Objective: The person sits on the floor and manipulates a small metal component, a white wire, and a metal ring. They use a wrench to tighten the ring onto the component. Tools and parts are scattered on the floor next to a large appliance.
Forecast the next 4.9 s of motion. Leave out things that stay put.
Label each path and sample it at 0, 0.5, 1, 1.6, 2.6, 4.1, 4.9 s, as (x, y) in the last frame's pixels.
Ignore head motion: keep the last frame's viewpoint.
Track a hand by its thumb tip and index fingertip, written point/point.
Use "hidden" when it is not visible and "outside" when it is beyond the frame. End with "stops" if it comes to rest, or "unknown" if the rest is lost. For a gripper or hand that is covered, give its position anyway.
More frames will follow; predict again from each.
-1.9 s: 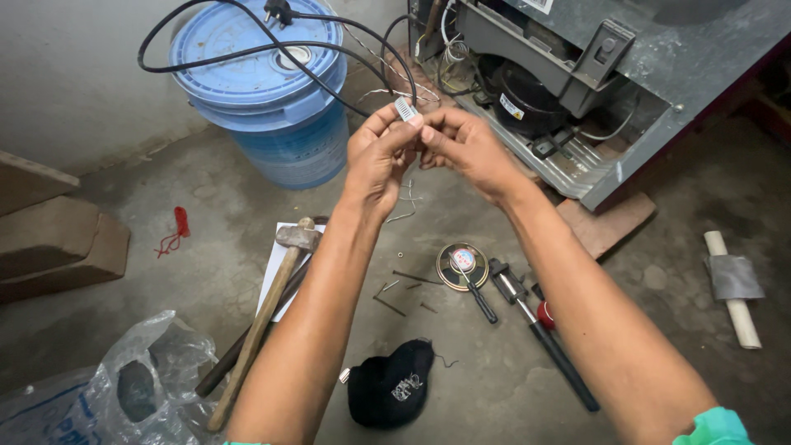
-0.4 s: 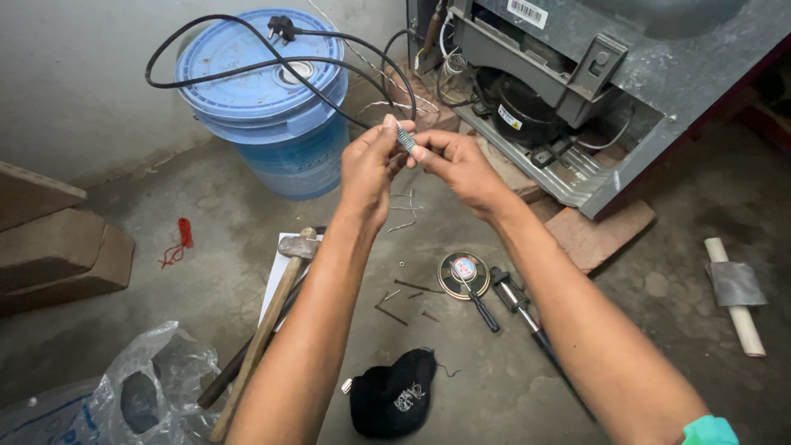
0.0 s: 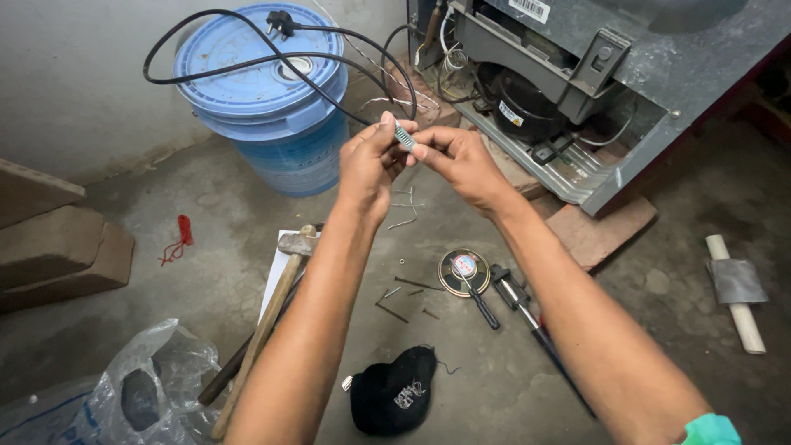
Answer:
slotted metal hose clamp: (404, 137) (407, 111) (422, 68) outside outside outside outside
left hand: (385, 116)/(409, 127) (386, 87)/(396, 98) (391, 51)/(410, 41) (446, 50)/(464, 42) (511, 71)/(531, 41) (516, 91)/(517, 64) (490, 70)/(488, 81)
right hand: (414, 150)/(407, 155) (415, 128)/(401, 124) (447, 72)/(427, 71) outside outside (561, 21)/outside outside

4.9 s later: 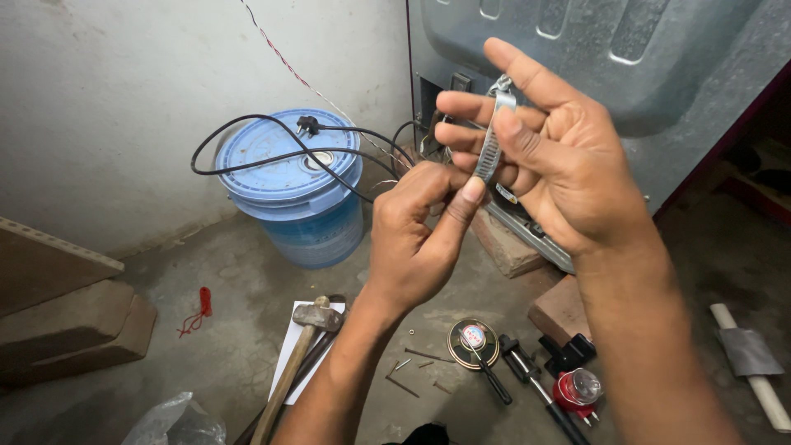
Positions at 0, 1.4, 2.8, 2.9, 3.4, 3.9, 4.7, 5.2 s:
slotted metal hose clamp: (493, 136) (474, 132) (448, 147) (431, 153) (418, 170) (425, 180) (443, 205) (422, 189)
left hand: (475, 187)/(475, 192) (461, 176)/(460, 199) (410, 159)/(405, 146) (396, 153)/(377, 128) (414, 157)/(432, 158) (420, 165)/(427, 152) (423, 171)/(426, 169) (398, 155)/(411, 152)
right hand: (506, 114)/(494, 42) (470, 153)/(456, 89) (491, 121)/(488, 112) (463, 146)/(458, 139) (427, 191)/(411, 194) (428, 194)/(411, 192) (431, 188)/(415, 194) (431, 210)/(418, 212)

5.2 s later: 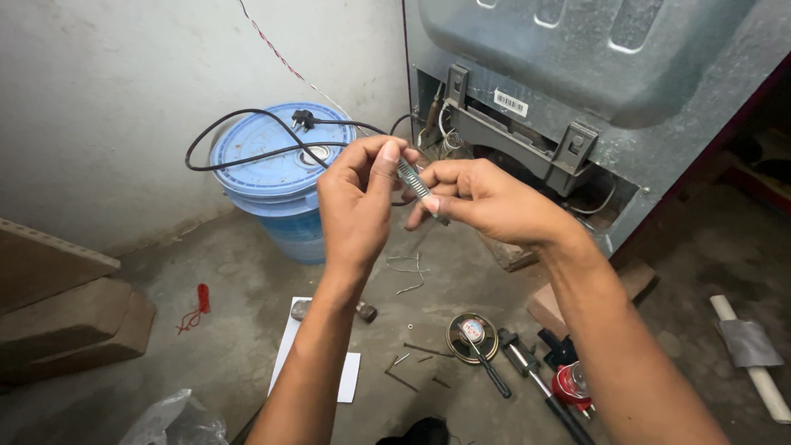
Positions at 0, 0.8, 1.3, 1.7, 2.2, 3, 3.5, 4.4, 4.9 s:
slotted metal hose clamp: (415, 183) (389, 158) (380, 158) (380, 151) (377, 170) (380, 166) (389, 166) (445, 154) (452, 143)
left hand: (391, 149)/(404, 145) (413, 167)/(406, 154) (399, 161)/(397, 143) (421, 171)/(421, 156) (414, 173)/(411, 167) (408, 169)/(411, 162) (408, 164)/(405, 147) (447, 179)/(454, 177) (441, 181)/(452, 175)
right hand: (425, 204)/(413, 206) (417, 196)/(427, 210) (418, 200)/(403, 195) (424, 181)/(413, 184) (414, 181)/(405, 179) (415, 178)/(405, 173) (420, 170)/(410, 165) (451, 138)/(439, 115) (446, 151)/(424, 120)

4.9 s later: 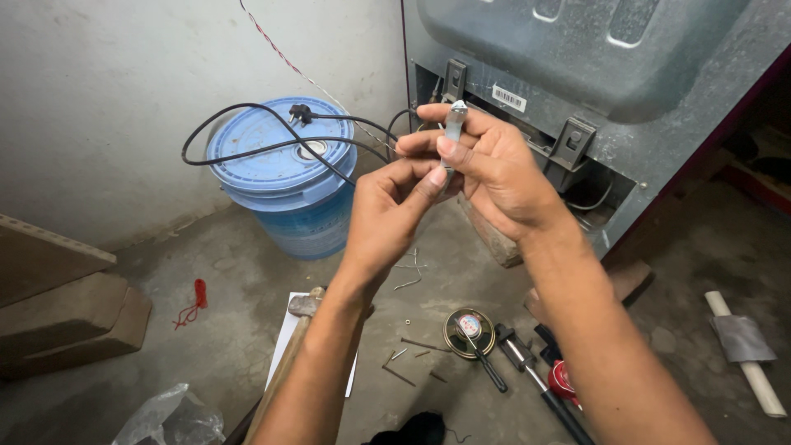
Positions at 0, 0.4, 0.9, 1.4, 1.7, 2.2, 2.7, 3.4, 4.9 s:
slotted metal hose clamp: (452, 136) (451, 143) (447, 159) (445, 151) (440, 149) (436, 152) (420, 161) (415, 162) (427, 179)
left hand: (441, 175)/(452, 169) (438, 169)/(446, 173) (446, 178)/(460, 174) (442, 175)/(454, 171) (436, 171)/(448, 172) (414, 168)/(413, 158) (400, 175)/(408, 164) (403, 171)/(407, 166) (403, 178)/(401, 135)
right hand: (447, 144)/(424, 113) (436, 146)/(422, 128) (450, 134)/(423, 107) (439, 149)/(429, 125) (428, 151)/(423, 131) (440, 162)/(435, 146) (433, 164)/(429, 156) (432, 162)/(420, 153) (436, 174)/(418, 181)

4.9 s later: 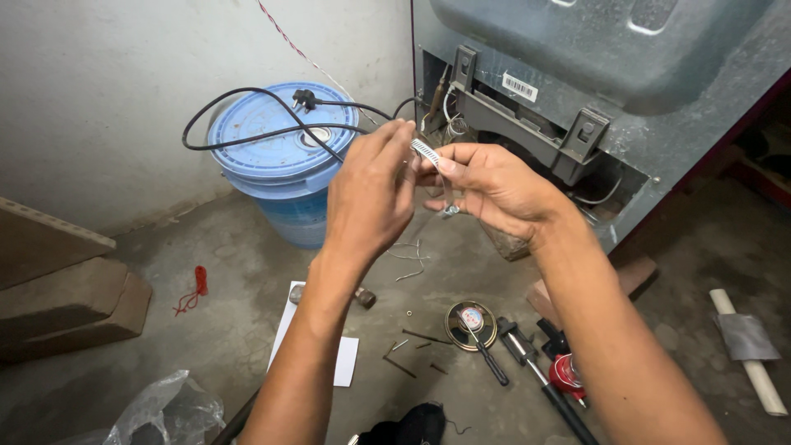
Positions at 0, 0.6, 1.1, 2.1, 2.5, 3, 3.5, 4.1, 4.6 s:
slotted metal hose clamp: (435, 167) (445, 153) (447, 149) (430, 131) (422, 161) (424, 156) (418, 156) (418, 170) (430, 189)
left hand: (410, 166)/(409, 120) (463, 214)/(413, 99) (448, 202)/(422, 112) (418, 143)/(419, 143) (408, 148)/(403, 118) (410, 142)/(387, 121) (394, 135)/(390, 119) (396, 153)/(394, 135) (413, 178)/(414, 154)
right hand: (444, 162)/(426, 169) (457, 146)/(432, 146) (462, 144)/(431, 143) (452, 136)/(423, 139) (449, 143)/(439, 159) (457, 126)/(441, 131) (461, 119)/(432, 129) (456, 137)/(432, 155) (464, 313)/(486, 308)

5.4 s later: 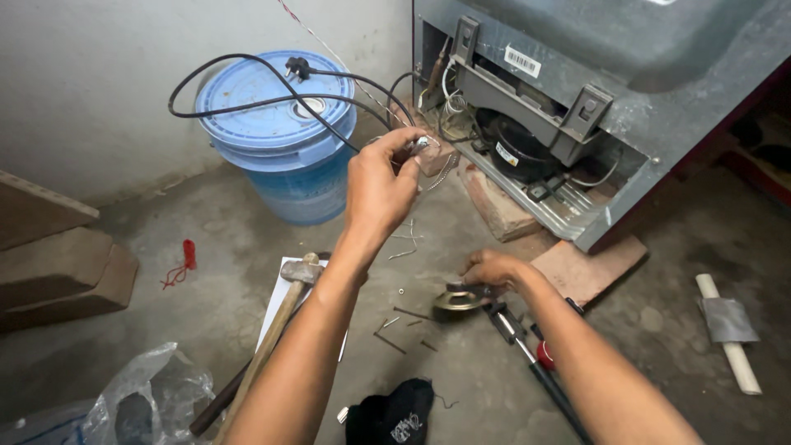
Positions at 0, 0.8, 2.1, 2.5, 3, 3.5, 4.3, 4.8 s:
slotted metal hose clamp: (434, 167) (438, 170) (430, 150) (413, 115) (419, 98) (433, 119) (443, 120) (439, 96)
black-handled screwdriver: (465, 288) (454, 297) (449, 162) (468, 88) (442, 12) (410, 25) (448, 75) (443, 86)
left hand: (419, 157)/(420, 132) (421, 162)/(426, 138) (414, 140)/(416, 112) (404, 114)/(406, 77) (401, 98)/(399, 73) (421, 114)/(407, 85) (432, 120)/(433, 104) (423, 122)/(421, 101)
right hand: (468, 281)/(463, 276) (459, 302)/(449, 294) (444, 127)/(416, 113) (495, 85)/(486, 69) (468, 89)/(456, 85) (430, 127)/(423, 89) (448, 93)/(442, 80) (446, 91)/(450, 65)

